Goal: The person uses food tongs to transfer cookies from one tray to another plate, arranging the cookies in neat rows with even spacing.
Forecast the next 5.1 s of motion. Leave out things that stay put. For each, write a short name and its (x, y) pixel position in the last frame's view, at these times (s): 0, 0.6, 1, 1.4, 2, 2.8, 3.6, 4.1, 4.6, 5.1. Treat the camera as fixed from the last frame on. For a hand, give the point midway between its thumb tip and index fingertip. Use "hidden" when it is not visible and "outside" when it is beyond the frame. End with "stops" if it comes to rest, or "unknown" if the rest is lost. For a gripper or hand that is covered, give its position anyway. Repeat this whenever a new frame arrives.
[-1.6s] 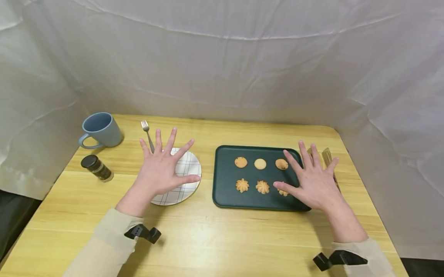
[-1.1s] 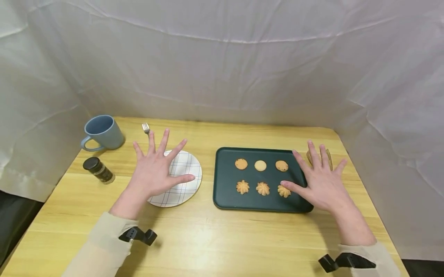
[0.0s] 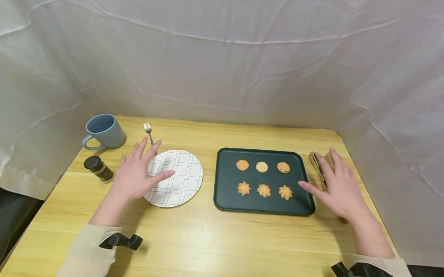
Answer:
metal food tongs: (329, 181) (329, 181) (329, 181) (329, 181) (331, 181) (333, 172) (318, 171) (313, 173) stops
left hand: (168, 155) (157, 156) (154, 157) (149, 159) (148, 166) stops
right hand: (311, 167) (325, 167) (329, 170) (328, 174) (331, 179) (336, 175) (321, 172) (315, 174) stops

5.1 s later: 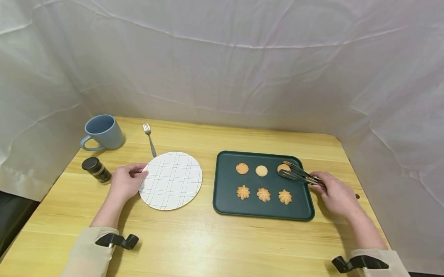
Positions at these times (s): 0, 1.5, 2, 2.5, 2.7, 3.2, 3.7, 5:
metal food tongs: (311, 178) (309, 180) (305, 177) (294, 173) (286, 171) (268, 168) (250, 166) (217, 173)
round golden cookie with dark specks: (284, 169) (281, 173) (275, 170) (264, 167) (258, 165) (239, 164) (221, 164) (191, 176)
right hand: (312, 179) (312, 181) (308, 178) (297, 174) (290, 173) (271, 170) (252, 168) (219, 172)

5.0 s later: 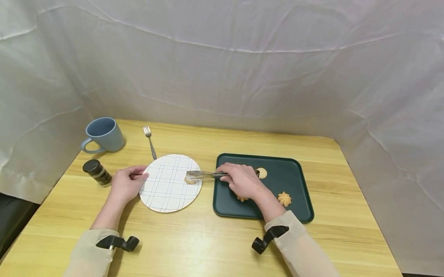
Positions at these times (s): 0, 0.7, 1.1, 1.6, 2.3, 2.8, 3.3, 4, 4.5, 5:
metal food tongs: (217, 175) (216, 170) (219, 168) (228, 169) (251, 168) (269, 170) (282, 173) (286, 175) stops
right hand: (219, 174) (218, 169) (221, 169) (229, 170) (250, 170) (268, 171) (281, 174) (287, 176) stops

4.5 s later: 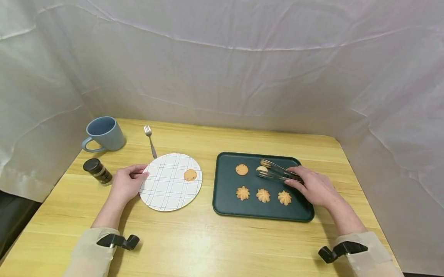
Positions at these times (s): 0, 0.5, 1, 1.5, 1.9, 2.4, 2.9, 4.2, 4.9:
metal food tongs: (287, 174) (285, 174) (280, 172) (267, 171) (255, 170) (238, 170) (220, 169) (198, 172) (202, 170)
round pale cookie: (262, 170) (260, 169) (254, 168) (240, 167) (227, 168) (211, 169) (194, 170) (174, 173) (173, 173)
right hand: (287, 176) (286, 175) (281, 174) (268, 173) (255, 173) (239, 172) (221, 171) (197, 172) (202, 170)

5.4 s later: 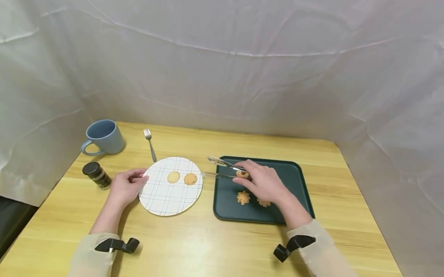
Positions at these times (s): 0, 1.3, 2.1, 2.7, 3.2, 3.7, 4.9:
metal food tongs: (236, 172) (268, 176) (266, 175) (258, 171) (244, 169) (230, 168) (196, 169)
round golden cookie: (242, 174) (242, 174) (240, 170) (230, 167) (217, 166) (203, 166) (168, 169)
right hand: (235, 172) (267, 176) (265, 176) (256, 173) (243, 171) (229, 169) (194, 169)

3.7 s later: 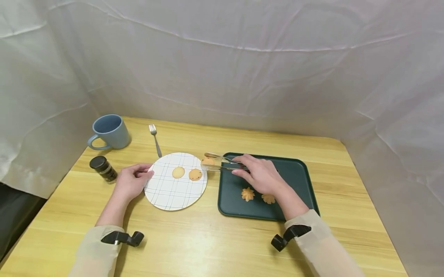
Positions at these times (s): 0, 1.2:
metal food tongs: (234, 165) (201, 165)
round golden cookie: (208, 162) (173, 165)
right hand: (234, 166) (199, 165)

